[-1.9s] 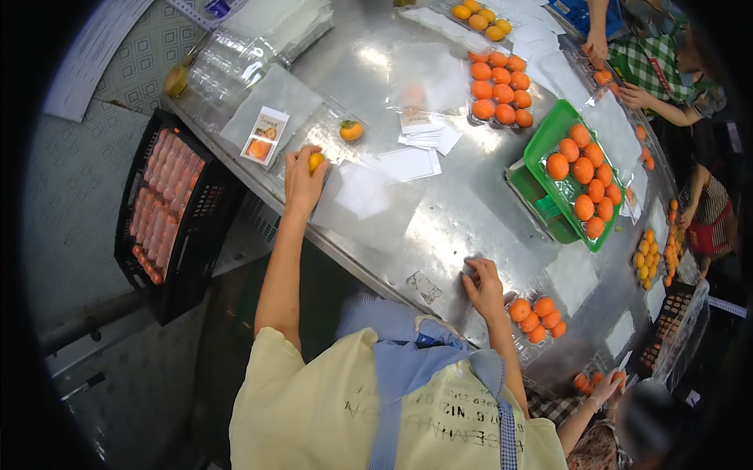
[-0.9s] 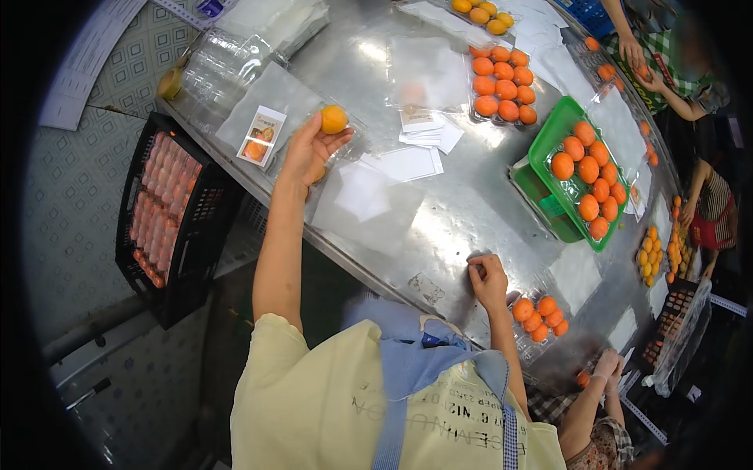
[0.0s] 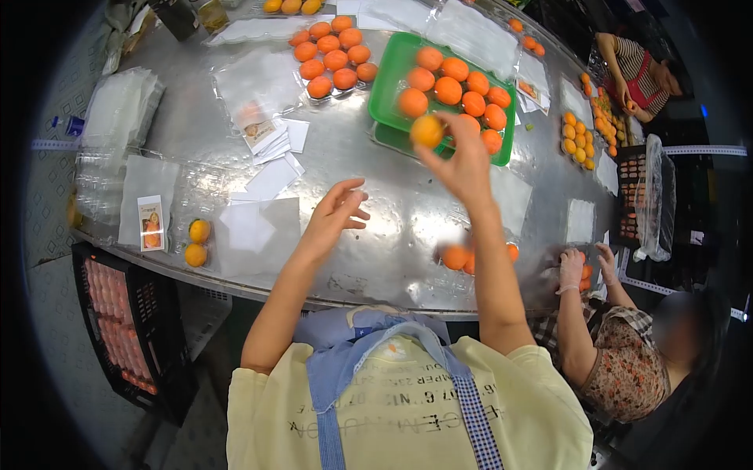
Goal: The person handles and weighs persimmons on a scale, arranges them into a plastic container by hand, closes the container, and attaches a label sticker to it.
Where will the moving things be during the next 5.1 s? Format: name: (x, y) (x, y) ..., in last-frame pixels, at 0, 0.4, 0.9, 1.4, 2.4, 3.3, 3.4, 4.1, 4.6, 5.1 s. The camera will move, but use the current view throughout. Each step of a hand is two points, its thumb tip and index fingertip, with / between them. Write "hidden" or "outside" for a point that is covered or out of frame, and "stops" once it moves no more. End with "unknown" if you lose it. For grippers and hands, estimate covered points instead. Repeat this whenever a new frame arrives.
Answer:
yellow persimmon: (427, 132) (440, 116) (441, 114) (441, 114) (441, 114) (412, 173) (384, 215) (349, 257) stops
clear plastic clamshell container of persimmons: (455, 96) (455, 96) (455, 96) (460, 103) (448, 105) (425, 144) (396, 180) (359, 227) (359, 229) (361, 233)
left hand: (356, 191)/(363, 184) (325, 229)/(333, 223) (318, 249)/(325, 242) (322, 252)/(329, 245) (395, 24)/(394, 46) (395, 125)/(383, 106) (356, 174)/(345, 149) (319, 255)/(298, 239) (315, 258)/(299, 250) (332, 272)/(334, 276)
right hand: (423, 147)/(438, 117) (438, 126)/(449, 106) (472, 141)/(483, 124) (492, 147)/(500, 133) (557, 68)/(523, 65) (493, 162)/(504, 140) (462, 199)/(479, 168) (415, 255)/(418, 241) (393, 274)/(389, 274) (384, 280)/(380, 283)

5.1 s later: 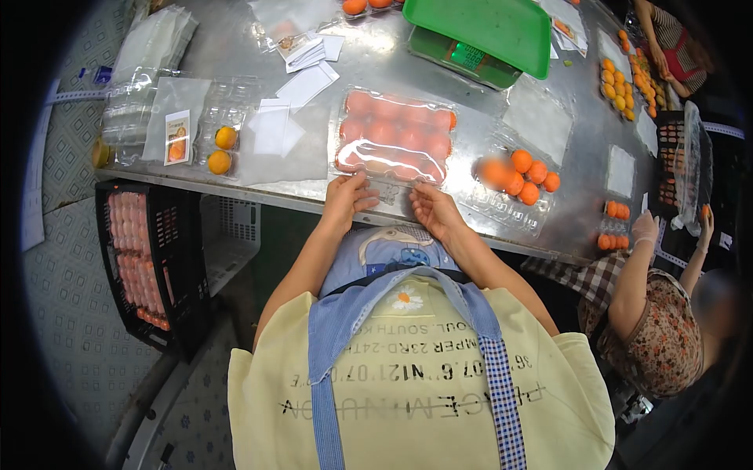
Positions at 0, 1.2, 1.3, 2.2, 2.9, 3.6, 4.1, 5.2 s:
persimmon label sticker: hidden (294, 45) (294, 45) (294, 45) (285, 46) (353, 124) (389, 162) (399, 177)
left hand: (362, 170)/(364, 179) (329, 139)/(323, 141) (342, 141)/(338, 150) (325, 117)/(323, 123) (291, 64)/(288, 73) (349, 146)/(330, 142) (404, 164)/(403, 151) (378, 149)/(404, 153)
right hand: (418, 185)/(414, 190) (451, 165)/(454, 165) (452, 157)/(453, 158) (452, 159)/(451, 163) (448, 137)/(448, 128) (395, 127)/(399, 115) (408, 156)/(414, 139) (409, 169)/(406, 160)

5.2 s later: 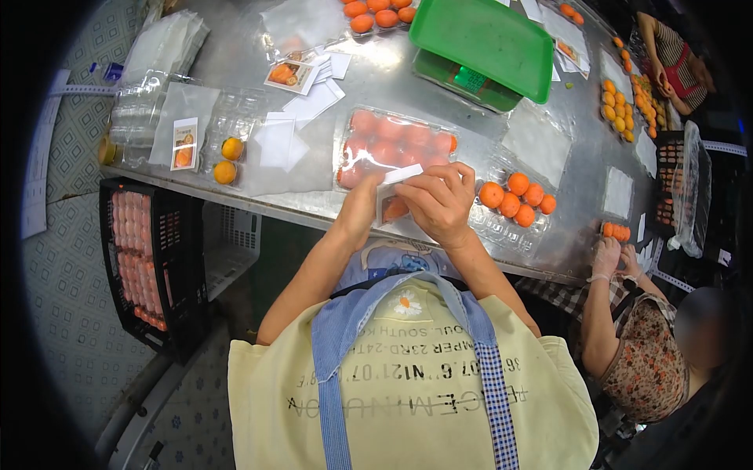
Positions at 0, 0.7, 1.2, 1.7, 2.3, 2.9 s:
persimmon label sticker: (397, 202) (398, 210) (393, 182) (407, 168) (399, 154) (397, 154)
white sticker backing paper: (401, 174) (399, 176) (343, 154) (284, 127) stops
left hand: (378, 173)/(403, 177) (382, 174)/(407, 176) (309, 140)/(333, 134) (372, 154)/(366, 151) (375, 150)/(368, 156) (375, 154)/(362, 150)
right hand: (406, 194)/(403, 186) (401, 197)/(398, 188) (420, 201)/(429, 200) (441, 165)/(441, 161) (431, 155)/(433, 155) (426, 157)/(438, 147)

